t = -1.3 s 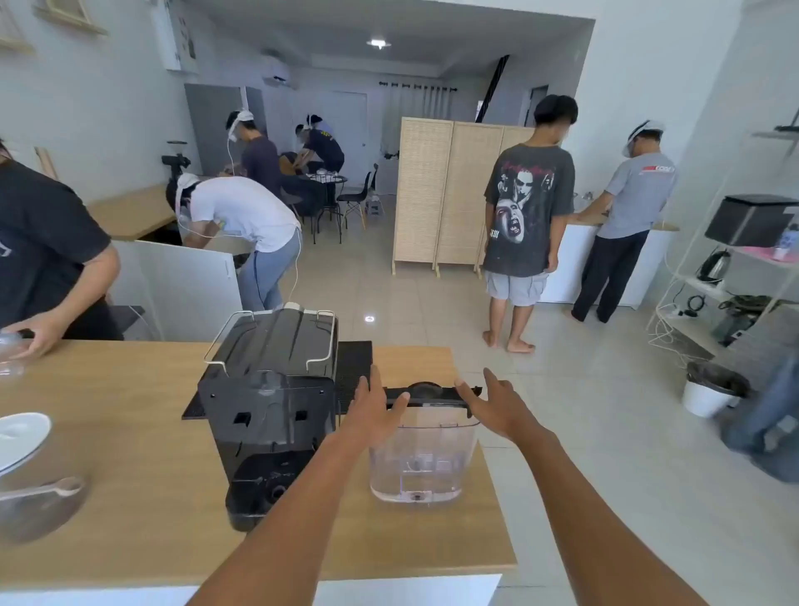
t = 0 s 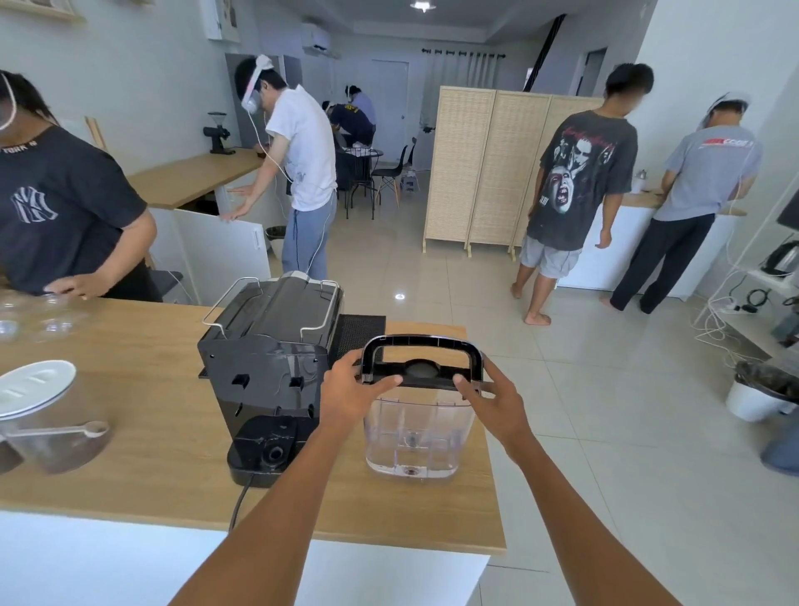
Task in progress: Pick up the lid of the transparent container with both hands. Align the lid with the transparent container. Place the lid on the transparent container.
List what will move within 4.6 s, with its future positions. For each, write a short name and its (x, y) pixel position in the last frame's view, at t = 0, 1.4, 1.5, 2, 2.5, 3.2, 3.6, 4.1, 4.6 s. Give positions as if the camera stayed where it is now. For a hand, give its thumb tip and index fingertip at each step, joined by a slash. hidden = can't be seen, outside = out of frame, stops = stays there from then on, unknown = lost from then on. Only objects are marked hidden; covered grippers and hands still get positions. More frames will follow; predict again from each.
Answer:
transparent water tank with black lid: (419, 416) (417, 418) (417, 417) (416, 417) (402, 418) (262, 397) (233, 392) (230, 396) (237, 399)
left hand: (401, 378)/(375, 355) (383, 381)/(376, 343) (387, 382)/(379, 343) (406, 412)/(376, 344) (389, 417)/(346, 347) (249, 388)/(207, 325) (223, 381)/(186, 322) (223, 389)/(191, 334) (224, 392)/(185, 339)
right hand: (455, 374)/(468, 348) (449, 390)/(474, 351) (447, 392)/(476, 351) (433, 417)/(472, 353) (426, 415)/(472, 352) (288, 392)/(351, 318) (266, 388)/(318, 319) (257, 392)/(320, 331) (264, 394)/(326, 340)

